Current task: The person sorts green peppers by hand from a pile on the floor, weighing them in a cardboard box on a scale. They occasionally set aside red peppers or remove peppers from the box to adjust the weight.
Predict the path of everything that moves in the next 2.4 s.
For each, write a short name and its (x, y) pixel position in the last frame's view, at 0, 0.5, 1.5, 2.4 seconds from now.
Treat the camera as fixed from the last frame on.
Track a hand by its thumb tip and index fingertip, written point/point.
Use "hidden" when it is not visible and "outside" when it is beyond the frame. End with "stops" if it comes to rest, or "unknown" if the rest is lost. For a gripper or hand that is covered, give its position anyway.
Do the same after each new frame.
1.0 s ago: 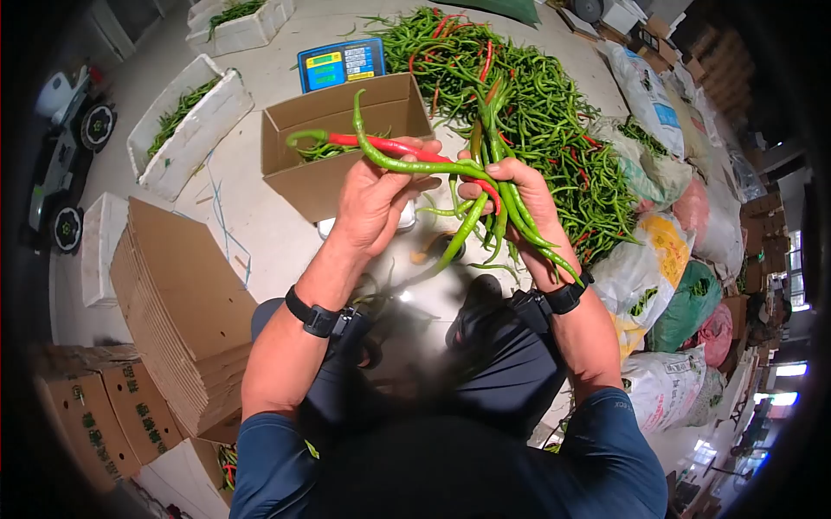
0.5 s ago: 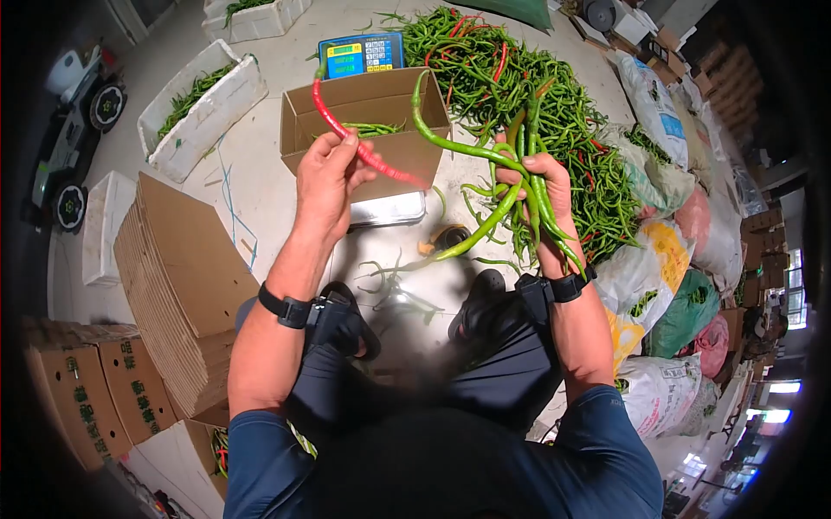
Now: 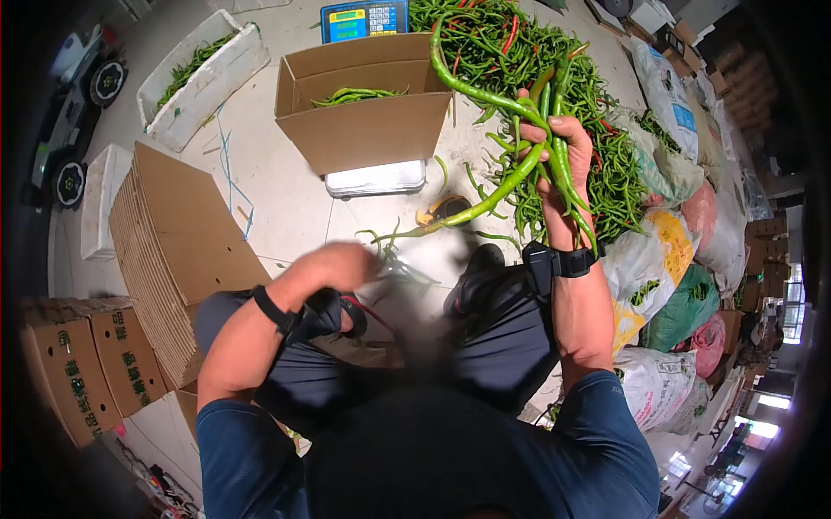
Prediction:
bunch of green peppers: (548, 140) (520, 142) (466, 170) (464, 167)
brownish-green pepper: (536, 91) (504, 90) (435, 120) (385, 92)
left hand: (370, 267)/(375, 260) (434, 225)/(447, 222) (435, 137)/(442, 128) (391, 107)/(387, 98)
right hand: (559, 120)/(520, 97) (522, 120)/(487, 98) (460, 162)/(436, 145) (455, 173)/(438, 148)

